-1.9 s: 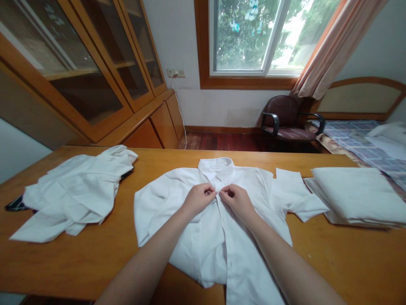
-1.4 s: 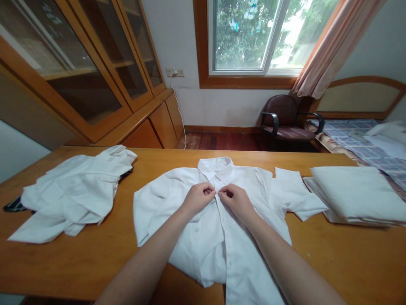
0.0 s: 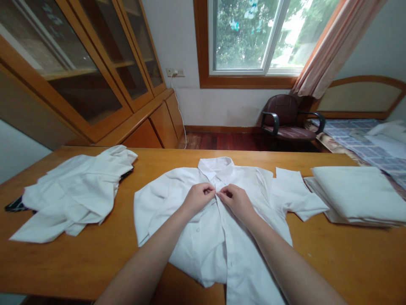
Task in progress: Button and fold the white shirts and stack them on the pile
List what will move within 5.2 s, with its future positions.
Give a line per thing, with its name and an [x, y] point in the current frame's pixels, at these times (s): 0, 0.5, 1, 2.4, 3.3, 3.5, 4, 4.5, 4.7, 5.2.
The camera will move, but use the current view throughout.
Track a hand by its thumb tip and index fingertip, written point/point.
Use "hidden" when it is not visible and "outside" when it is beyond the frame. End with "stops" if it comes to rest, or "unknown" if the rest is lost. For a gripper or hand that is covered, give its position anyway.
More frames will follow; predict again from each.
white short-sleeved shirt: [221, 219] [221, 219] [221, 218] [218, 224] [216, 211] [215, 212] [215, 213] [215, 219] [214, 218] [213, 214]
left hand: [214, 193]/[216, 195] [214, 192]/[215, 195] [214, 192]/[215, 195] [196, 202]/[199, 190] [196, 207]/[189, 208] [192, 223]/[189, 219] [164, 211]/[168, 213] [171, 223]/[175, 229] [190, 193]/[196, 194] [197, 180]/[198, 170]
right hand: [219, 194]/[220, 197] [220, 195]/[219, 194] [219, 193]/[219, 195] [251, 208]/[246, 195] [245, 189]/[241, 180] [246, 189]/[241, 180] [246, 189]/[241, 180] [244, 190]/[239, 180] [245, 192]/[240, 184] [244, 188]/[245, 188]

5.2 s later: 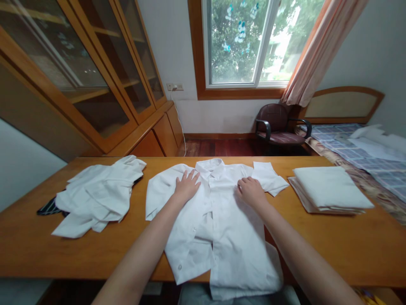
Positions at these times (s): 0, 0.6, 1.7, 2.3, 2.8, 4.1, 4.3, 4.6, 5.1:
left hand: [199, 182]/[199, 174] [206, 179]/[209, 175] [203, 179]/[204, 176] [203, 200]/[206, 197] [205, 199]/[207, 200] [211, 200]/[213, 200] stops
right hand: [238, 187]/[239, 188] [219, 178]/[216, 175] [209, 205]/[215, 201] [218, 200]/[216, 201] [220, 193]/[218, 196] [216, 198]/[214, 199] stops

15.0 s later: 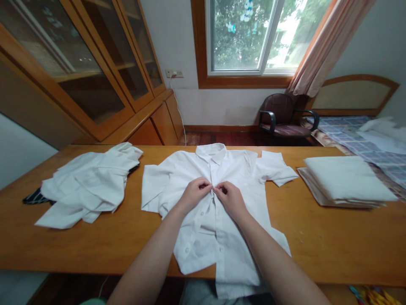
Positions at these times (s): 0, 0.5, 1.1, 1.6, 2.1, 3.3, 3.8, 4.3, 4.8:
left hand: [213, 187]/[213, 189] [212, 186]/[212, 189] [213, 186]/[212, 190] [212, 186]/[211, 189] [212, 186]/[211, 189] [211, 185]/[212, 188] [200, 186]/[203, 182] [200, 204]/[202, 199] [210, 219]/[214, 217]
right hand: [215, 189]/[216, 192] [215, 189]/[216, 188] [215, 191]/[216, 190] [217, 192]/[216, 189] [215, 191]/[216, 189] [221, 187]/[218, 186] [230, 189]/[229, 179] [231, 183]/[231, 173] [231, 183]/[232, 172]

